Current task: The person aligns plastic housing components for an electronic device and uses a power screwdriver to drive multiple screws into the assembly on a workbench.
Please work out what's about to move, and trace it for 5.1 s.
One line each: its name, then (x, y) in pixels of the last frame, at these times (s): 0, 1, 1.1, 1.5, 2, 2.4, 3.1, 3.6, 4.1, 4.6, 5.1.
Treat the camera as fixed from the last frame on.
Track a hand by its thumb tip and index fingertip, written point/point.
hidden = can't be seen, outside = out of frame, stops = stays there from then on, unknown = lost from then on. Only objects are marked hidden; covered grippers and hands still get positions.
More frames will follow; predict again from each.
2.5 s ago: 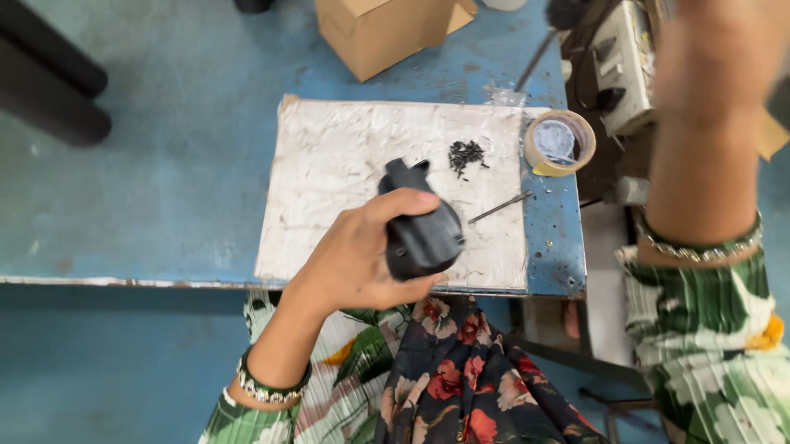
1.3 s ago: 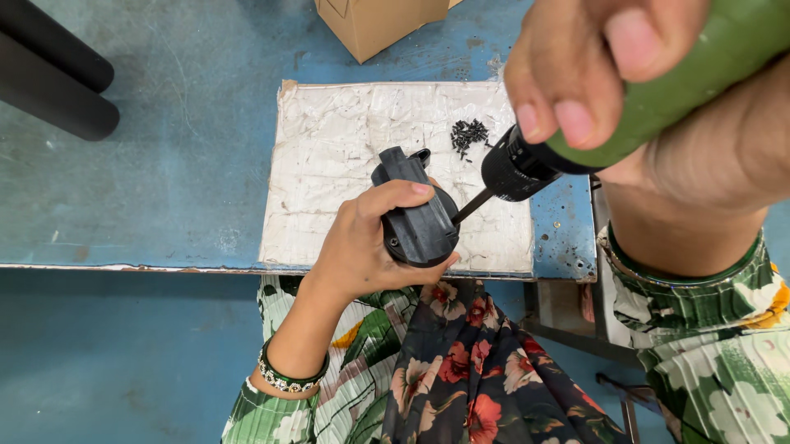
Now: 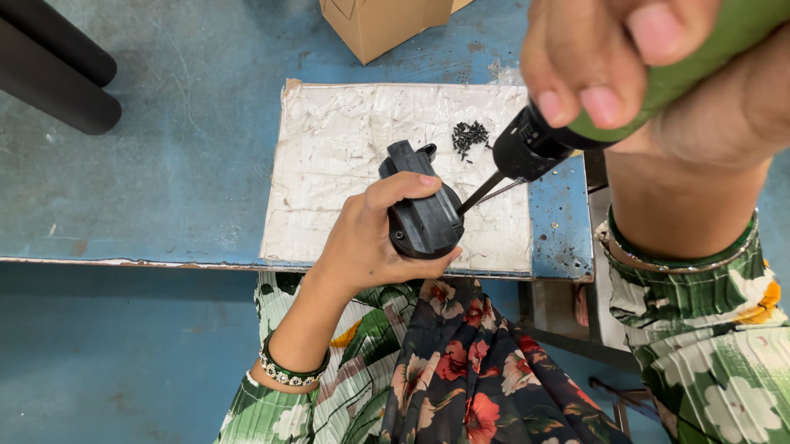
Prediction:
black cylindrical housing with vented cap and adapter: (422, 206) (422, 202) (422, 202) (421, 200) (433, 204) (436, 206) (440, 206) (431, 208) (411, 227) (405, 224) (405, 224)
green power screwdriver: (630, 86) (563, 125) (552, 131) (576, 126) (647, 72) (550, 128) (555, 116) (572, 124) (578, 108) (585, 109) (588, 108)
left hand: (452, 253)/(423, 182) (454, 248)/(425, 177) (453, 246)/(425, 175) (453, 246)/(425, 174) (461, 251)/(438, 174) (463, 258)/(437, 172) (465, 257)/(439, 173) (461, 277)/(431, 179) (399, 268)/(374, 237) (378, 259)/(378, 248) (385, 257)/(387, 250)
right hand: outside/(648, 65) (659, 24)/(577, 99) (609, 25)/(566, 109) (672, 14)/(600, 98) (746, 31)/(629, 69) (675, 85)/(610, 85) (672, 114)/(618, 109) (644, 112)/(649, 108) (662, 124)/(656, 101) (662, 117)/(663, 104) (659, 108)/(665, 102)

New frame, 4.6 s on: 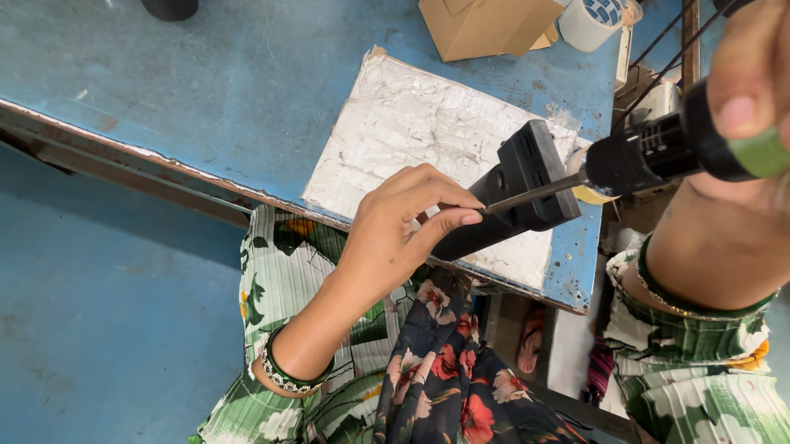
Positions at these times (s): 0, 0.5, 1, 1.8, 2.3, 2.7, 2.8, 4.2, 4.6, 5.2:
black cylindrical housing with vented cap and adapter: (513, 192) (513, 192) (513, 192) (528, 192) (534, 195) (533, 192) (534, 193) (494, 185) (493, 187) (482, 185)
green power screwdriver: (716, 138) (716, 138) (704, 129) (673, 132) (683, 175) (668, 144) (683, 141) (675, 156) (663, 152) hidden
left hand: (469, 217)/(472, 207) (475, 218)/(478, 212) (510, 283)/(514, 143) (529, 243)/(544, 154) (531, 246)/(552, 157) (531, 245)/(548, 153) (532, 245)/(549, 153) (516, 230)/(507, 148) (516, 231)/(506, 150) (485, 231)/(520, 133)
right hand: (784, 156)/(782, 149) (781, 150)/(782, 148) outside outside/(770, 97) (750, 184)/(778, 194) (775, 118)/(758, 139) (781, 113)/(759, 133) outside outside unknown

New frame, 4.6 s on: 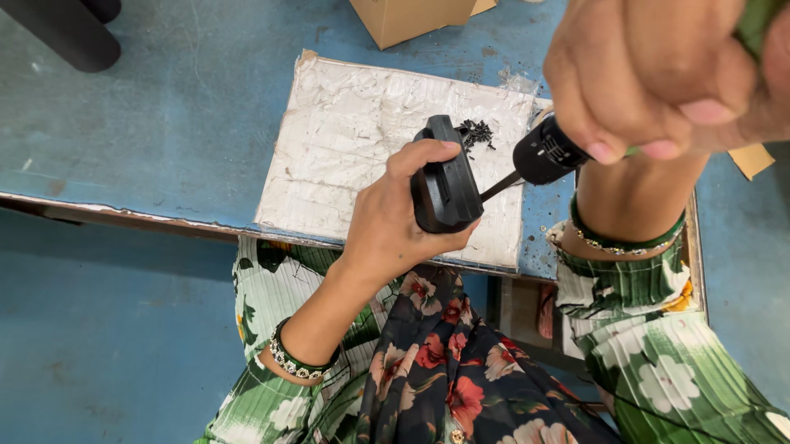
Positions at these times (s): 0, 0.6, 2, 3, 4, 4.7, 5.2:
black cylindrical housing with vented cap and adapter: (443, 181) (427, 186) (410, 188) (429, 160) stops
green power screwdriver: (599, 121) hidden hidden (716, 52) stops
small black screw: hidden hidden hidden (504, 145) (468, 187) (468, 181) hidden
left hand: (476, 222)/(441, 144) (437, 231)/(446, 127) (453, 106)/(421, 82) (438, 230)/(429, 116) (441, 239)/(443, 125) (436, 234)/(430, 117) (448, 235)/(429, 119)

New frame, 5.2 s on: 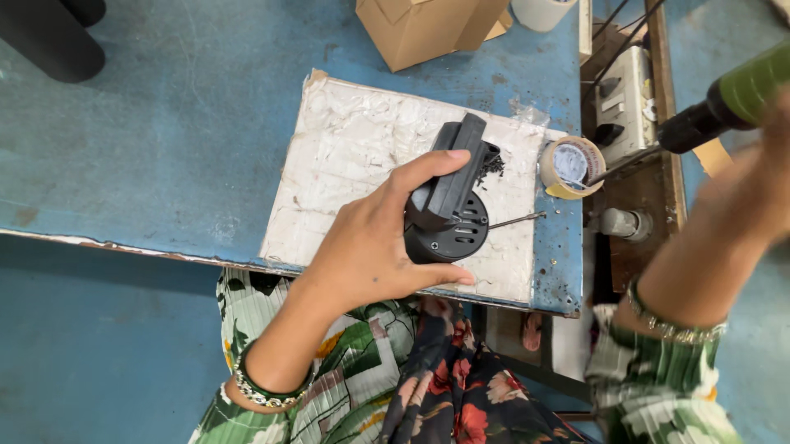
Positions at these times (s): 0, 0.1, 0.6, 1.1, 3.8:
black cylindrical housing with vented cap and adapter: (447, 200) (449, 203) (454, 197) (451, 195) (429, 202)
green power screwdriver: (741, 96) (734, 99) (727, 132) (716, 122) (758, 197)
left hand: (466, 278)/(453, 158) (478, 274)/(454, 158) (479, 259)/(456, 152) (477, 257)/(454, 150) (486, 287)/(473, 272)
right hand: (654, 177)/(681, 136) (732, 152)/(738, 107) outside/(761, 98) outside/(755, 102) outside

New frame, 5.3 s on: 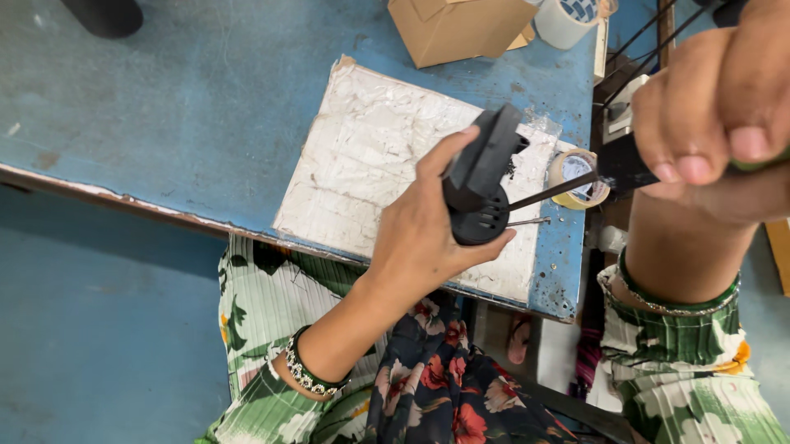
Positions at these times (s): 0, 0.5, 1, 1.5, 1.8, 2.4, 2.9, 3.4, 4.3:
black cylindrical housing with vented cap and adapter: (479, 183) (496, 183) (497, 184) (473, 185) (346, 101) outside outside stops
green power screwdriver: (691, 150) (685, 173) (679, 183) (649, 128) (683, 117) (722, 146) (694, 138) (755, 145) outside
black cylindrical housing with wired cap and adapter: hidden hidden hidden outside outside outside outside outside (415, 162)
left hand: (512, 238)/(459, 130) (513, 231)/(479, 137) (514, 235)/(478, 143) (469, 248)/(433, 160) (384, 157)/(326, 99) outside outside outside (458, 180)/(434, 93)
right hand: (784, 163)/(760, 147) (719, 197)/(747, 195) (736, 179)/(740, 203) (689, 112)/(708, 120) (723, 75)/(713, 95) (677, 154)/(682, 148) (639, 158)/(649, 146) (657, 179)/(676, 162) (469, 242)/(485, 207)

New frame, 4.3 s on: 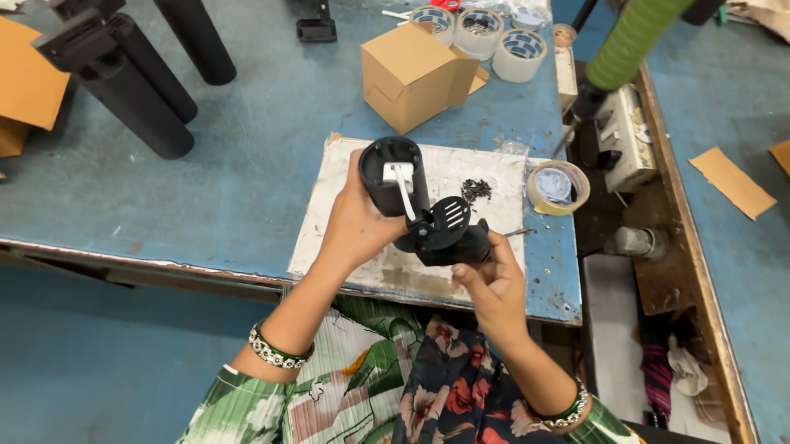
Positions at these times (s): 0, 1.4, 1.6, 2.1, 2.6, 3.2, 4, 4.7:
black cylindrical housing with wired cap and adapter: (417, 207) (452, 191) (456, 192) (451, 199) (446, 203) (449, 205) (460, 206) (469, 190)
left hand: (422, 215)/(388, 154) (444, 246)/(395, 186) (445, 247)/(397, 186) (446, 248)/(402, 186) (447, 250)/(399, 188) (466, 253)/(424, 160) (466, 245)/(422, 160) (487, 226)/(444, 170)
right hand: (453, 266)/(467, 234) (424, 185)/(429, 140) (425, 186)/(426, 142) (430, 197)/(429, 152) (428, 200)/(423, 157) (438, 216)/(429, 160) (460, 184)/(467, 149) (442, 193)/(452, 137)

